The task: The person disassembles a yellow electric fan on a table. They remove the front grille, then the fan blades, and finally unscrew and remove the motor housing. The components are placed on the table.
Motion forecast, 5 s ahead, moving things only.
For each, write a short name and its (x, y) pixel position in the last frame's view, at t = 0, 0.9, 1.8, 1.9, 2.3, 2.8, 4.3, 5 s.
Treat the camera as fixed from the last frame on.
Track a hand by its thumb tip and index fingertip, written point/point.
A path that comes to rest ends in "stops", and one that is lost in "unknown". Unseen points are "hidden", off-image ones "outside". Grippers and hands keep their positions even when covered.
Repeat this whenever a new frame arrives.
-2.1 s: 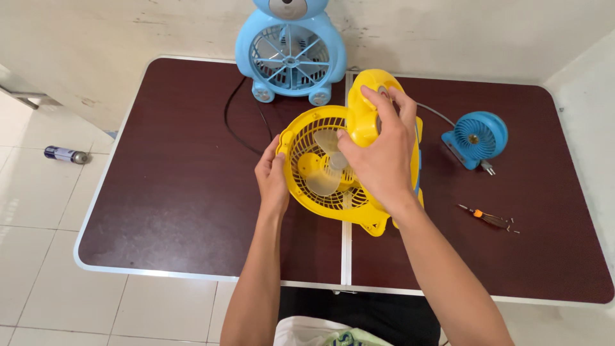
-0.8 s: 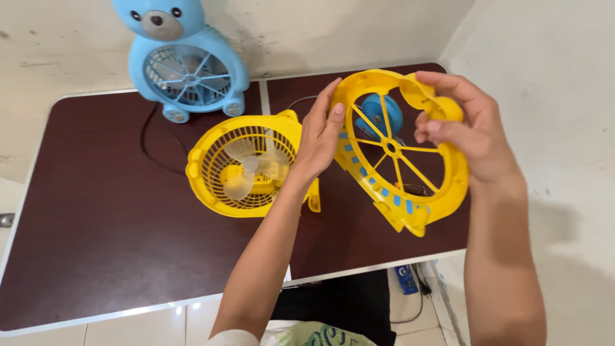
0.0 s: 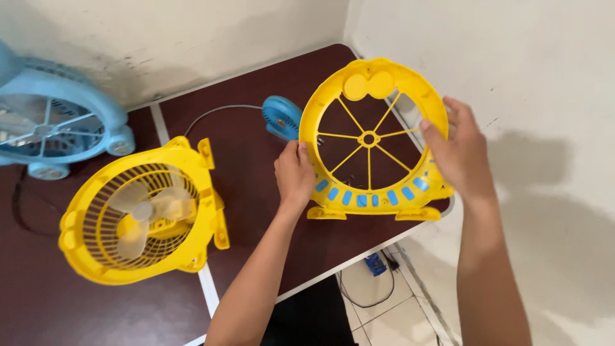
yellow front grille with blue marks: (370, 141) (365, 119) (346, 125) (344, 126) (344, 129) (353, 130) (325, 124) (309, 125)
yellow fan body with motor housing: (144, 213) (144, 213) (144, 213) (144, 213) (144, 213) (144, 213) (144, 213) (111, 251)
translucent three-blade propeller: (142, 211) (142, 211) (142, 211) (142, 211) (142, 211) (142, 211) (142, 211) (140, 237)
small blue portable fan: (283, 117) (283, 117) (273, 136) (266, 133) (249, 128) (228, 128) stops
left hand: (302, 142)/(307, 151) (310, 125)/(314, 133) (264, 136)/(271, 115) (261, 131)/(261, 109) (248, 126)/(244, 105) (285, 152)/(290, 145) (280, 169)/(280, 147) (109, 236)/(106, 218)
right hand: (426, 124)/(446, 101) (367, 142)/(377, 114) (348, 144)/(353, 123) (347, 145)/(351, 125) (347, 148)/(351, 128) (356, 148)/(360, 128) (326, 137)/(329, 120) (132, 208)/(121, 196)

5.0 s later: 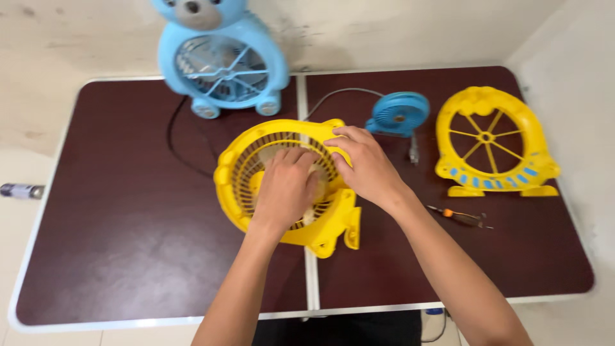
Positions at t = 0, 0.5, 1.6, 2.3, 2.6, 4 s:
yellow fan body with motor housing: (285, 185) (290, 185) (305, 196) (320, 191) (336, 197) (341, 201)
translucent three-blade propeller: (309, 183) (283, 179) (301, 184) (321, 184) (339, 190) (342, 188)
left hand: (313, 173)/(317, 157) (281, 205)/(270, 179) (291, 196)/(268, 166) (299, 180)/(290, 151) (317, 181)/(310, 153) (340, 187)/(326, 195)
right hand: (335, 157)/(329, 143) (308, 183)/(295, 167) (325, 169)/(316, 152) (351, 184)/(351, 167) (368, 194)/(373, 177) (346, 188)/(342, 192)

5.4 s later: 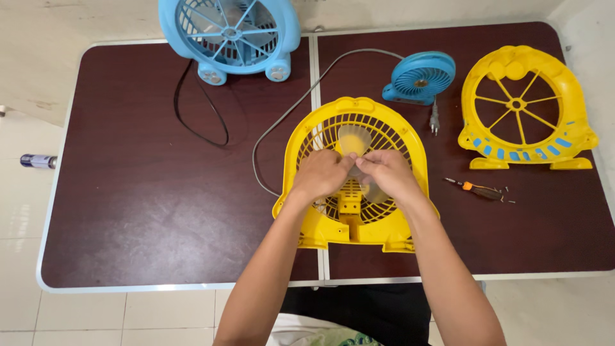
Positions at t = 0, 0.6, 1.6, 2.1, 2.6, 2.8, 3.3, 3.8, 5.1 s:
translucent three-blade propeller: (355, 161) (355, 164) (356, 165) (352, 171) (353, 173) (357, 167) (356, 159) (268, 132) (224, 153)
left hand: (353, 155)/(340, 171) (351, 157)/(341, 174) (356, 158)/(342, 172) (351, 168)/(342, 174) (353, 166)/(346, 178) (354, 164)/(346, 172) (356, 172)/(341, 151) (268, 154)/(253, 126) (230, 169)/(204, 143)
right hand: (357, 160)/(354, 166) (359, 161)/(352, 167) (360, 164)/(355, 169) (357, 168)/(354, 173) (357, 170)/(354, 173) (362, 164)/(357, 167) (362, 153)/(359, 153) (292, 135)/(298, 133) (242, 159)/(253, 147)

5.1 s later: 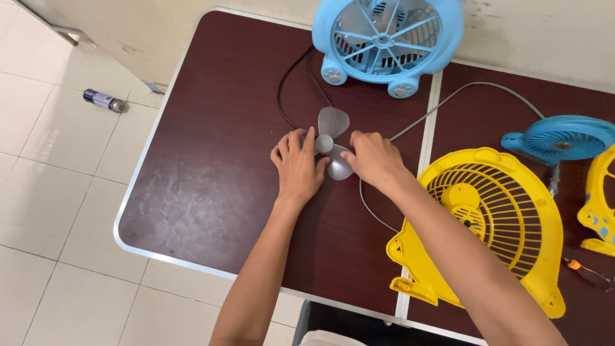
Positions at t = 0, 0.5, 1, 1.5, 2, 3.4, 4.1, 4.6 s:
translucent three-blade propeller: (324, 144) (320, 129) stops
black and orange screwdriver: (585, 272) (585, 272) (585, 272) (585, 272) (573, 248) (507, 162) (466, 164) (468, 166)
left hand: (326, 162)/(311, 129) (368, 151)/(372, 122) (532, 192)/(545, 171) (578, 257)/(603, 237) (563, 257)/(583, 239) (498, 175)/(538, 145) (471, 169)/(490, 149) (470, 169)/(490, 152)
right hand: (344, 155)/(355, 147) (377, 149)/(380, 140) (532, 189)/(530, 176) (604, 263)/(610, 243) (578, 260)/(575, 248) (496, 170)/(511, 154) (462, 175)/(458, 168) (467, 175)/(460, 168)

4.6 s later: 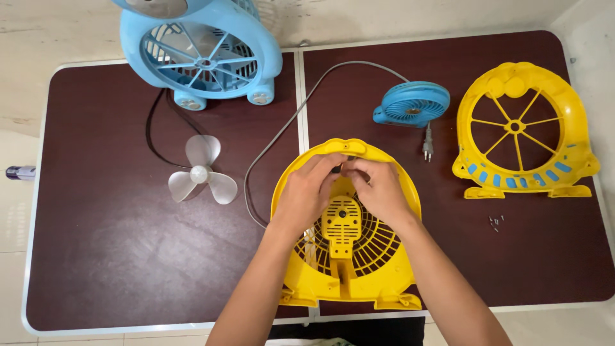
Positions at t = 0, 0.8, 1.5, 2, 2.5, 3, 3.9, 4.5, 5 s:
left hand: (335, 176)/(342, 156) (330, 177)/(344, 158) (329, 181)/(347, 160) (338, 181)/(346, 161) (343, 178)/(343, 162) (344, 170)/(347, 150) (337, 170)/(344, 152) (351, 177)/(328, 168) (340, 175)/(340, 159)
right hand: (352, 173)/(344, 167) (359, 178)/(344, 172) (361, 179)/(345, 173) (355, 179)/(347, 173) (343, 178)/(344, 167) (341, 174)/(341, 166) (342, 181)/(340, 167) stops

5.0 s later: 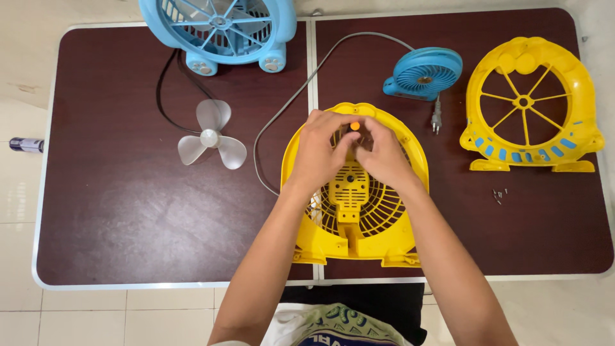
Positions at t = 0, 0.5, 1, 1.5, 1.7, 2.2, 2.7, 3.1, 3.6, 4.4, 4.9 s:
black and orange screwdriver: (354, 132) (353, 132) (352, 130) (352, 134) (352, 129) (350, 133) (350, 128) (347, 129) (350, 127) (341, 125) (340, 123)
left hand: (354, 135)/(356, 119) (352, 135)/(357, 119) (360, 135)/(346, 119) (361, 138)/(346, 124) (354, 134)/(352, 118) (358, 133)/(339, 125) (351, 134)/(349, 117) (349, 134)/(351, 115) (350, 135)/(349, 114) (344, 127)/(337, 112) (342, 125)/(335, 108)
right hand: (354, 146)/(349, 127) (352, 141)/(350, 127) (355, 138)/(353, 123) (352, 141)/(357, 127) (350, 137)/(351, 125) (351, 139)/(354, 125) (350, 136)/(348, 120) (348, 136)/(345, 121) (350, 137)/(348, 121) (346, 143)/(351, 143) (342, 139)/(349, 139)

